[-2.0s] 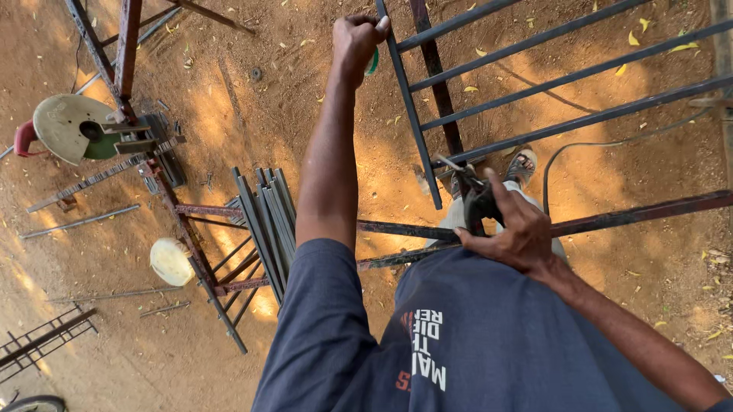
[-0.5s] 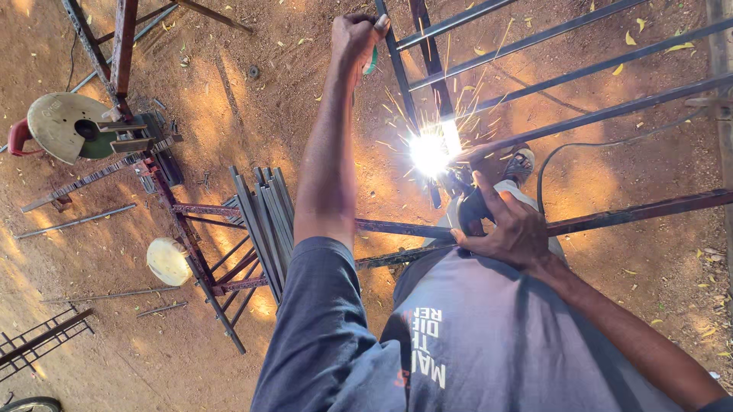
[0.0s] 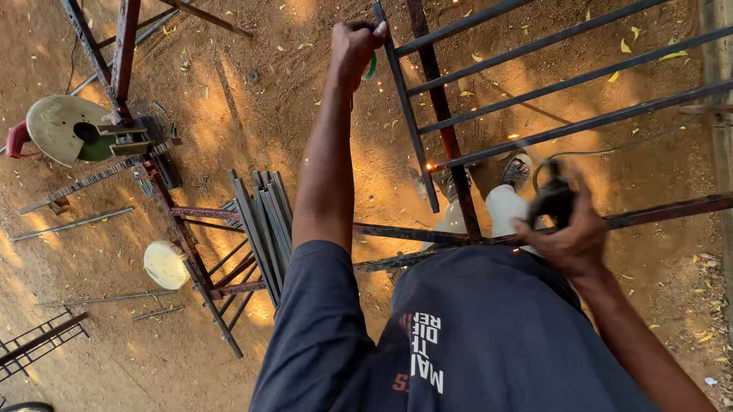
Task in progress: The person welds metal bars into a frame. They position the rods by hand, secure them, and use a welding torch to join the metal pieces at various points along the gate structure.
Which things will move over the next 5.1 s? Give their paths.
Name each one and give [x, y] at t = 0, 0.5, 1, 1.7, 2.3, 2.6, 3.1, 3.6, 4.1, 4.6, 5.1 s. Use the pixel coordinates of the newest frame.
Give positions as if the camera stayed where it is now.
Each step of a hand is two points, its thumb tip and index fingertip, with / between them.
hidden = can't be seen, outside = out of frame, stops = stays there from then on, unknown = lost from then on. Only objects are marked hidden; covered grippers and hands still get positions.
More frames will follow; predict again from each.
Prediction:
welded metal gate frame with four long bars: [550, 78] [549, 64] [572, 58] [580, 74] [579, 55] [575, 60] [607, 47] [607, 49] [604, 52] [607, 54] [613, 55]
black welding electrode holder: [552, 204] [655, 205] outside outside outside outside stops
dark glasses with teal lenses: [370, 66] [366, 67] [348, 69] [324, 72] [327, 66] [326, 71] [325, 77] [326, 77] [324, 79] [326, 84] [325, 85]
left hand: [383, 26]/[384, 32] [379, 25]/[380, 34] [371, 36]/[366, 55] [340, 80]/[321, 87] [342, 71]/[332, 78] [344, 77]/[330, 79] [341, 84]/[330, 76] [342, 83]/[331, 75] [339, 83]/[329, 77] [340, 89]/[330, 82] [340, 90]/[330, 84]

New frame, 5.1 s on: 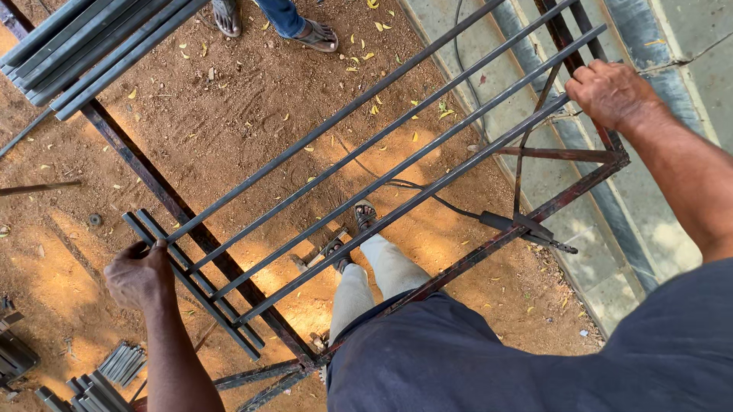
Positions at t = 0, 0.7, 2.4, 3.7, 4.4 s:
welded metal gate frame with four long bars: [378, 157] [384, 138] [288, 202] [332, 158] [332, 172]
short grey square metal bar: hidden hidden hidden [596, 99] [584, 126]
left hand: [157, 246]/[143, 245] [164, 240]/[155, 243] outside [445, 217]/[420, 203] [420, 208]/[412, 203]
right hand: [595, 89]/[579, 84] [556, 88]/[550, 88] unknown

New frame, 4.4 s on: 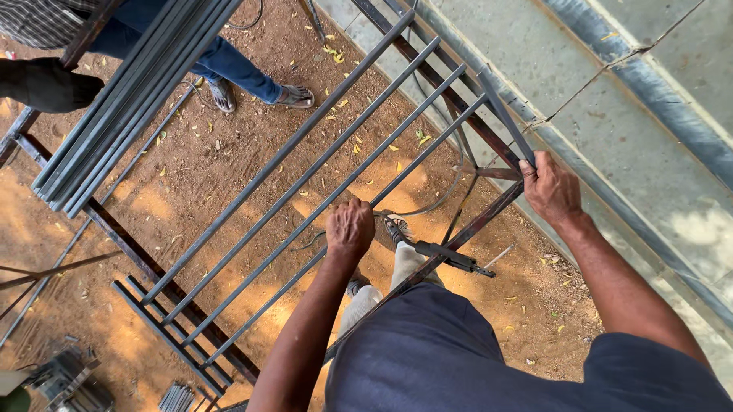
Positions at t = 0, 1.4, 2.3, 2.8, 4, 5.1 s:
welded metal gate frame with four long bars: [312, 195] [312, 197] [323, 202] [322, 200] [332, 204] [336, 214]
short grey square metal bar: [507, 119] [506, 126] [509, 141] [517, 181] [453, 66] [469, 86]
left hand: [364, 216]/[358, 213] [387, 201]/[383, 200] [395, 203]/[390, 205] [373, 219]/[370, 217] [367, 236]/[366, 238] [323, 275]/[320, 276]
right hand: [521, 162]/[532, 162] [523, 171]/[531, 172] [526, 180]/[537, 177] [514, 182]/[506, 177] [458, 115]/[461, 113] [474, 144]/[465, 143]

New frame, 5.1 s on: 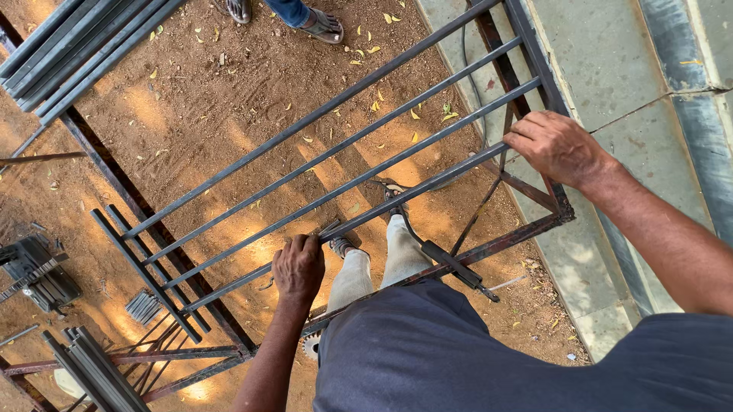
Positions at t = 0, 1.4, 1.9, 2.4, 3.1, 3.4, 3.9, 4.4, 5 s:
welded metal gate frame with four long bars: [338, 172] [336, 149] [323, 158] [360, 135] [353, 152] [349, 152] [360, 124] [315, 156] [297, 178]
short grey square metal bar: [541, 69] hidden hidden hidden [608, 3] outside outside hidden hidden
left hand: [316, 242]/[312, 242] [271, 257]/[270, 253] [271, 252]/[272, 255] [261, 258]/[264, 255] [254, 263]/[256, 264] [246, 271]/[249, 272] [251, 268]/[255, 269] [273, 262]/[274, 262] [273, 274]/[266, 265]

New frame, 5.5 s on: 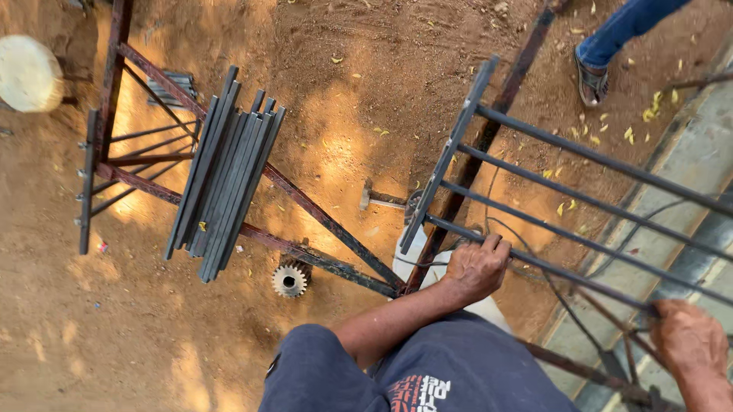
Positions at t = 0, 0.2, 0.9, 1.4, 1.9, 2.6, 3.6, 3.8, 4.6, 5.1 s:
welded metal gate frame with four long bars: [584, 212] [590, 211] [584, 216] [585, 222] [588, 224] [584, 221] [565, 226] [562, 225] [557, 221] [557, 221]
dark glasses with teal lenses: [449, 259] [453, 259] [455, 263] [458, 268] [457, 269] [458, 269] [499, 278] stops
left hand: [504, 261]/[501, 253] [507, 261]/[509, 251] [508, 260]/[512, 251] [508, 262]/[515, 253] [509, 263]/[515, 255] [511, 264]/[517, 255] [504, 243]/[509, 249] [502, 240]/[507, 251] [500, 246]/[507, 257] [501, 246]/[508, 258]
right hand: [649, 323]/[655, 307] [629, 266]/[642, 255] [580, 160]/[588, 153] [580, 161]/[586, 155] [580, 164]/[585, 156] [582, 161]/[587, 155] [487, 80]/[490, 57] [486, 84]/[482, 64] [489, 85]/[490, 81] [486, 83]/[493, 83]

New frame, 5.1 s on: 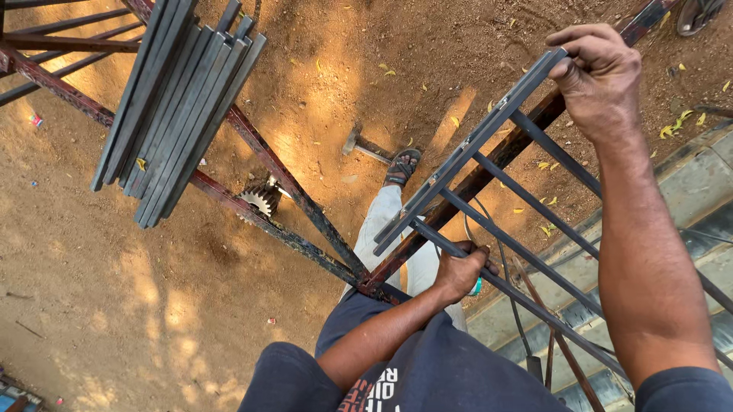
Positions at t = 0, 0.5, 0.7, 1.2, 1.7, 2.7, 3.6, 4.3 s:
welded metal gate frame with four long bars: [561, 250] [561, 248] [563, 249] [563, 252] [584, 261] stops
right hand: [549, 66]/[552, 65] [543, 66]/[544, 62] [544, 66]/[549, 65] [566, 59]/[567, 48] [598, 320]/[604, 314] [655, 398]/[666, 400] [648, 401]/[663, 399] [645, 403]/[659, 402]

